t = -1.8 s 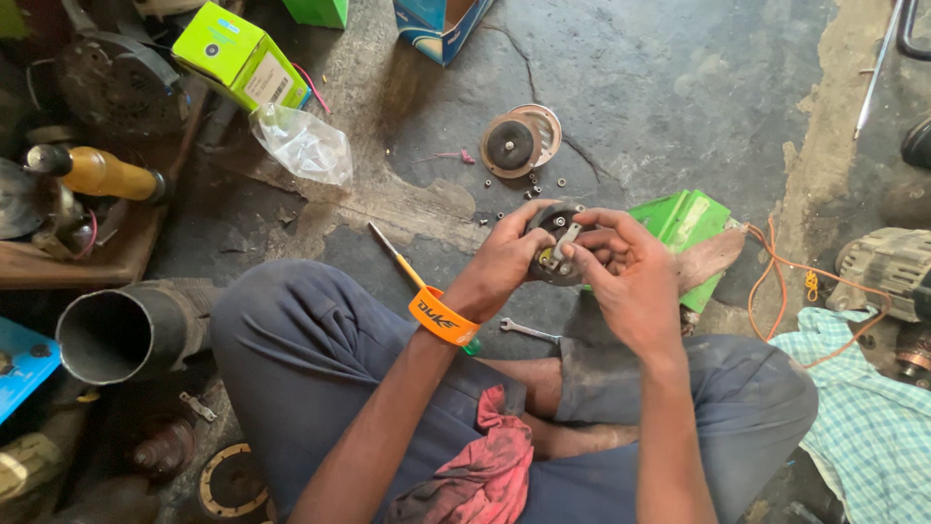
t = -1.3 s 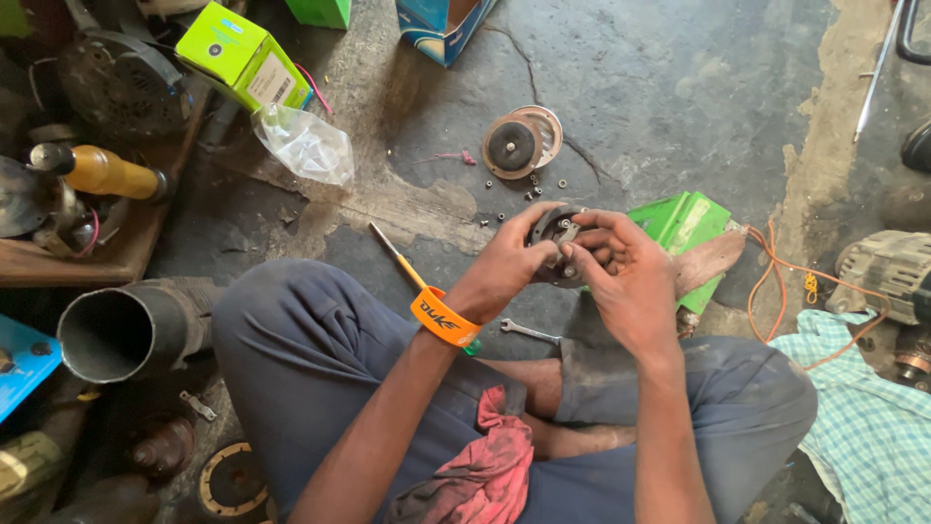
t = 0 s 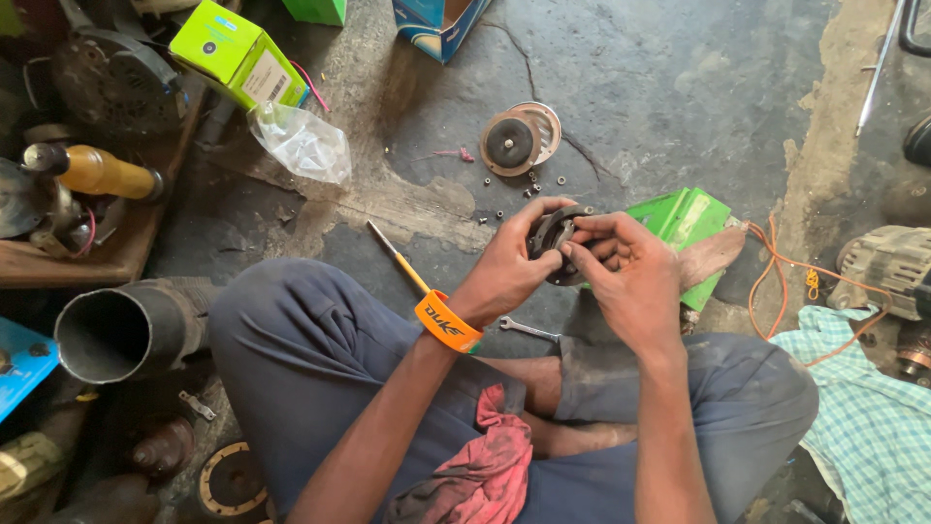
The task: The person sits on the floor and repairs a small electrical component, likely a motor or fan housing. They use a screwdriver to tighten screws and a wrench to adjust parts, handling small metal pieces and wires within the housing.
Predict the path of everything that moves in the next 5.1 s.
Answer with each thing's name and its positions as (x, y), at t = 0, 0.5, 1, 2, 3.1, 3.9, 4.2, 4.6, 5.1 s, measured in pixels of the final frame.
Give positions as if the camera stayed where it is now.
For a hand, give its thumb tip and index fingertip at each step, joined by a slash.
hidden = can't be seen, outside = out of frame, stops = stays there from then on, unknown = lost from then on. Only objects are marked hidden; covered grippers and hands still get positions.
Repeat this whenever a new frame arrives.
round black metal housing: (560, 245) (553, 236) (571, 245) (582, 272) (574, 282) (589, 247) (586, 239) (578, 238) (568, 236)
left hand: (562, 256)/(577, 207) (564, 241)/(575, 201) (560, 249)/(584, 203) (561, 280)/(602, 208) (558, 283)/(585, 205) (573, 289)/(564, 205) (561, 259)/(573, 215) (564, 261)/(571, 220) (591, 272)/(588, 220)
right hand: (567, 247)/(578, 229) (570, 241)/(574, 214) (617, 222)/(616, 202) (607, 249)/(595, 229) (591, 261)/(580, 234) (581, 230)/(577, 211) (588, 224)/(587, 205) (602, 215)/(582, 215) (609, 236)/(605, 222)

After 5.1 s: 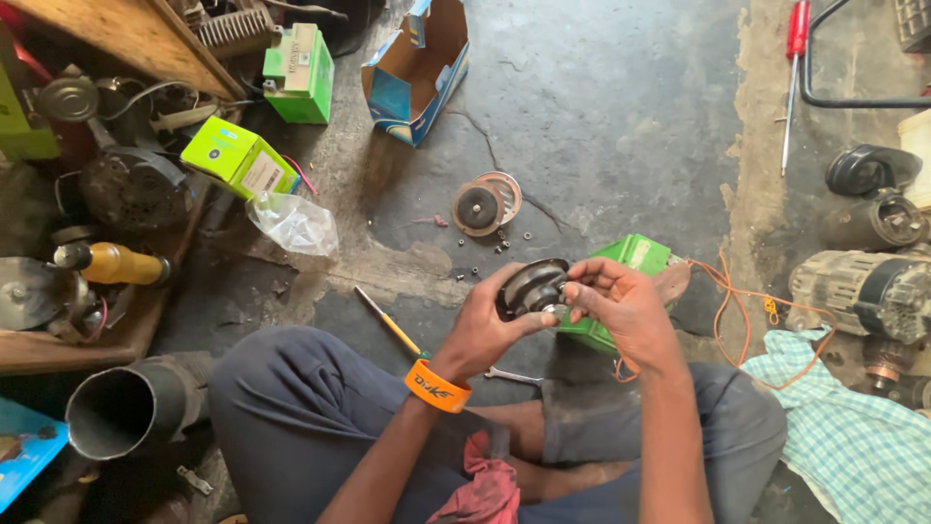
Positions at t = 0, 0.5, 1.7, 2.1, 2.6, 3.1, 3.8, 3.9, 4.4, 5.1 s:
round black metal housing: (534, 291) (519, 277) (421, 225) (420, 223) (419, 224) (430, 224) (425, 225) (427, 224) (447, 231) (472, 242)
green-handled screwdriver with yellow shaft: (404, 339) (404, 339) (534, 262) (523, 285) (534, 282) (540, 283) (538, 283) (538, 283) (557, 286) (585, 286)
left hand: (554, 320)/(548, 276) (532, 285)/(536, 265) (432, 219)/(437, 211) (431, 217)/(436, 209) (434, 218)/(437, 215) (449, 224)/(440, 225) (448, 223)/(439, 228) (451, 223)/(438, 228) (467, 239)/(444, 221) (492, 271)/(460, 234)
right hand: (572, 289)/(568, 277) (555, 278)/(552, 268) (561, 301)/(565, 263) (559, 312)/(559, 279) (575, 310)/(564, 292) (570, 317)/(575, 295) (573, 317)/(574, 296) (573, 314)/(573, 295) (590, 307)/(588, 297) (617, 305)/(600, 296)

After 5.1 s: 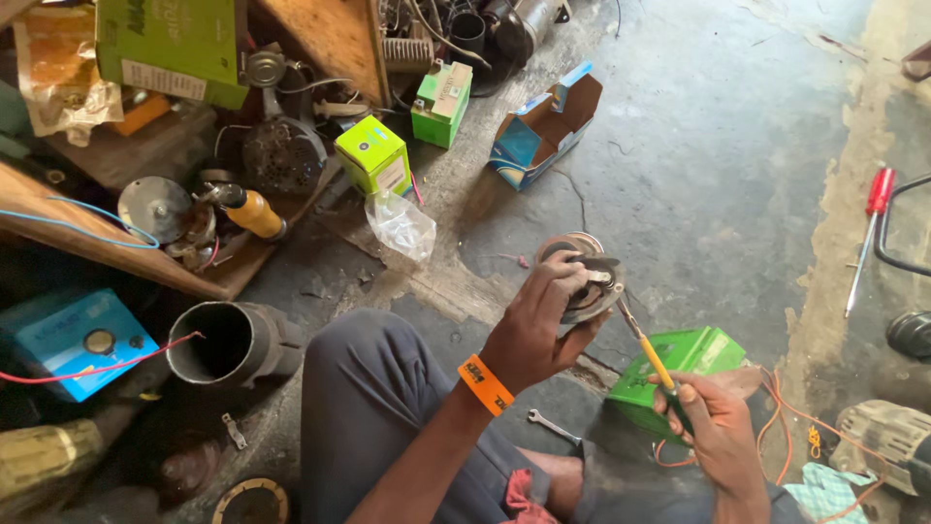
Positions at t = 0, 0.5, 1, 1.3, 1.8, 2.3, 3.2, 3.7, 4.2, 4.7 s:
round black metal housing: (589, 288) (589, 293) (604, 309) (597, 308) (569, 280) (559, 274) stops
green-handled screwdriver with yellow shaft: (656, 364) (658, 362) (668, 374) (668, 379) (648, 359) (633, 350) (634, 360) (629, 360) (621, 358) (639, 352)
left hand: (597, 318)/(583, 277) (594, 323)/(586, 279) (604, 345)/(597, 298) (598, 342)/(590, 294) (585, 300)/(567, 276) (577, 280)/(559, 277) (580, 286)/(559, 282) (580, 285)/(557, 283) (575, 285)/(552, 285) (584, 278)/(559, 280)
right hand: (678, 393)/(660, 380) (675, 395)/(663, 378) (699, 398)/(672, 387) (681, 411)/(682, 391) (673, 404)/(671, 392) (662, 388)/(649, 396) (664, 381)/(640, 393) (659, 382)/(633, 395) (649, 386)/(619, 391) (658, 379)/(656, 371)

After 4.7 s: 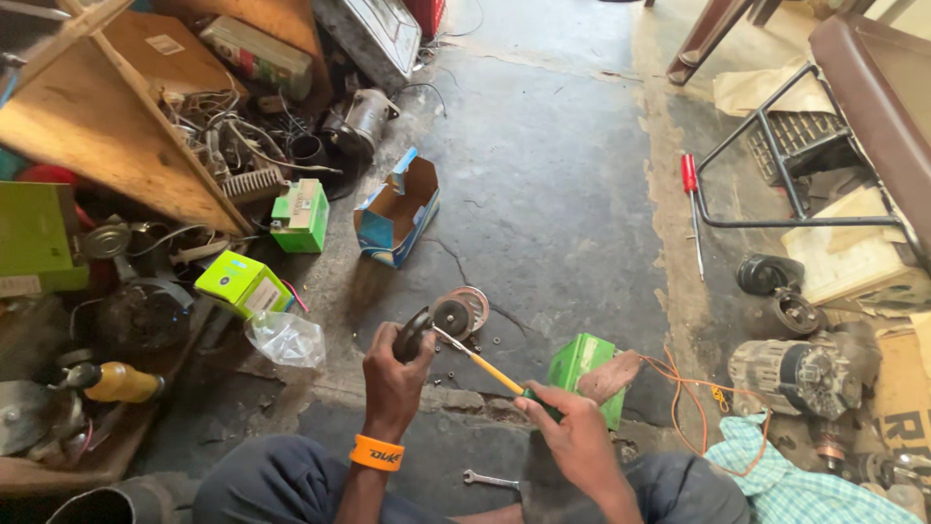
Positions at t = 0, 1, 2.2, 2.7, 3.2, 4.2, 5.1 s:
round black metal housing: (413, 335) (405, 335) (400, 331) (397, 329) (398, 328) (401, 330) (384, 334)
green-handled screwdriver with yellow shaft: (505, 380) (498, 393) (492, 389) (490, 378) (490, 387) (467, 424) (458, 399)
left hand: (433, 334)/(413, 343) (426, 339)/(401, 343) (424, 335)/(399, 339) (418, 333)/(392, 339) (419, 334)/(395, 331) (416, 351)/(403, 319) (378, 324)/(397, 323)
right hand: (526, 399)/(527, 391) (523, 410)/(506, 424) (515, 410)/(497, 414) (514, 409)/(520, 390) (504, 424)/(505, 421) (486, 437)/(484, 449) (484, 426)/(483, 410)

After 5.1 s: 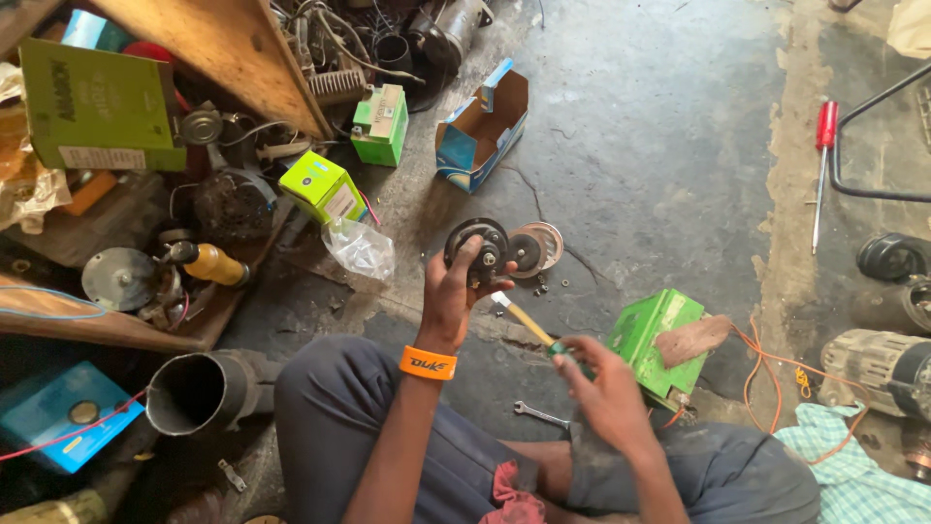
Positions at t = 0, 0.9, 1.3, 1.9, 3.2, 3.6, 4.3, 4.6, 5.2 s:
green-handled screwdriver with yellow shaft: (535, 330) (570, 318) (568, 321) (563, 327) (567, 333) (567, 333) (566, 335) (566, 334) (580, 322)
left hand: (475, 239)/(492, 242) (486, 246)/(489, 248) (490, 249)/(487, 255) (502, 259)/(478, 267) (497, 249)/(499, 245) (497, 246)/(499, 246) (497, 248)/(498, 248) (498, 250)/(494, 250) (508, 259)/(485, 265)
right hand: (558, 362)/(559, 346) (588, 350)/(595, 326) (599, 349)/(587, 330) (587, 358)/(577, 333) (597, 350)/(566, 354) (601, 347)/(566, 357) (601, 347)/(564, 358) (601, 350)/(565, 355) (599, 357)/(605, 337)

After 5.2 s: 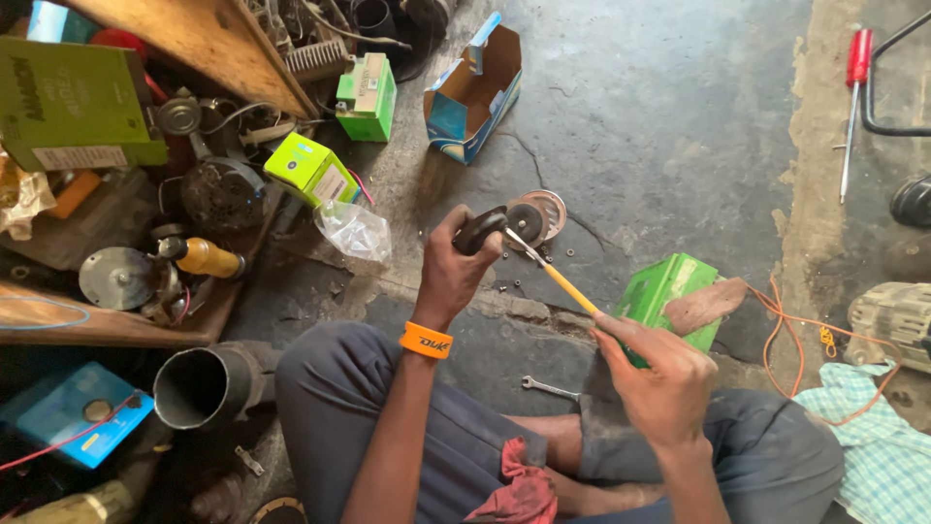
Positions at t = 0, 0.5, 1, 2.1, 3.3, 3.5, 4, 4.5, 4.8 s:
round black metal housing: (482, 230) (495, 242) (466, 233) (478, 236) (484, 239) (482, 240) (479, 239) (488, 243) (497, 244)
green-handled screwdriver with yellow shaft: (579, 298) (588, 304) (586, 300) (576, 310) (582, 312) (579, 311) (583, 297) (588, 304) (543, 333)
left hand: (500, 236)/(477, 244) (509, 256)/(489, 233) (478, 229)/(479, 228) (489, 237)/(486, 236) (498, 246)/(483, 247) (500, 244)/(477, 252) (493, 245)/(483, 247) (503, 256)/(484, 233) (514, 260)/(493, 233)
right hand: (602, 334)/(607, 313) (607, 337)/(614, 312) (613, 334)/(625, 303) (613, 332)/(589, 330) (621, 336)/(600, 337) (617, 332)/(598, 326) (610, 325)/(613, 303) (603, 334)/(610, 306) (567, 356)/(564, 333)

